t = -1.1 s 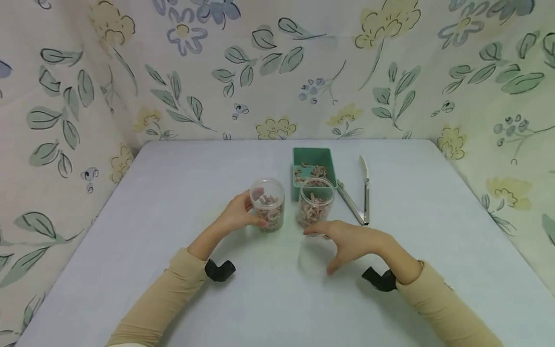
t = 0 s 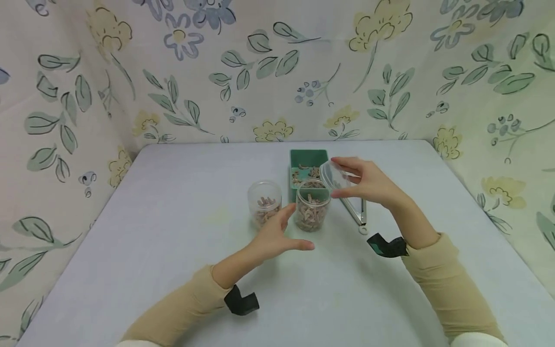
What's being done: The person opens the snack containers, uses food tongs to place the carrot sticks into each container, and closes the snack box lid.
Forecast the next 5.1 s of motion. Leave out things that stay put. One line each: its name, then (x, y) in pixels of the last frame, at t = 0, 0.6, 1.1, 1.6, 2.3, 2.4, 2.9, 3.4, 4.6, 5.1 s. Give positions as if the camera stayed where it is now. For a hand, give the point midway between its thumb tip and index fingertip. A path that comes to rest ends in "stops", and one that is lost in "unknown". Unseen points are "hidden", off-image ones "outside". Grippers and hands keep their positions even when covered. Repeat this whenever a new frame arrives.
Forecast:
clear round plastic lid: (335, 177) (324, 184) (334, 189) (337, 214) (332, 220) (329, 216) (331, 220) (322, 209) (324, 198) (319, 195)
clear plastic jar of snack sticks: (312, 206) (311, 205) (320, 211) (321, 242) (315, 251) (312, 245) (316, 248) (308, 231) (312, 213) (316, 212)
left hand: (304, 222) (310, 206) (319, 216) (321, 237) (316, 242) (313, 237) (314, 239) (310, 228) (315, 216) (318, 213)
right hand: (333, 177) (321, 185) (333, 188) (339, 214) (331, 221) (326, 216) (330, 212) (316, 207) (317, 200) (314, 199)

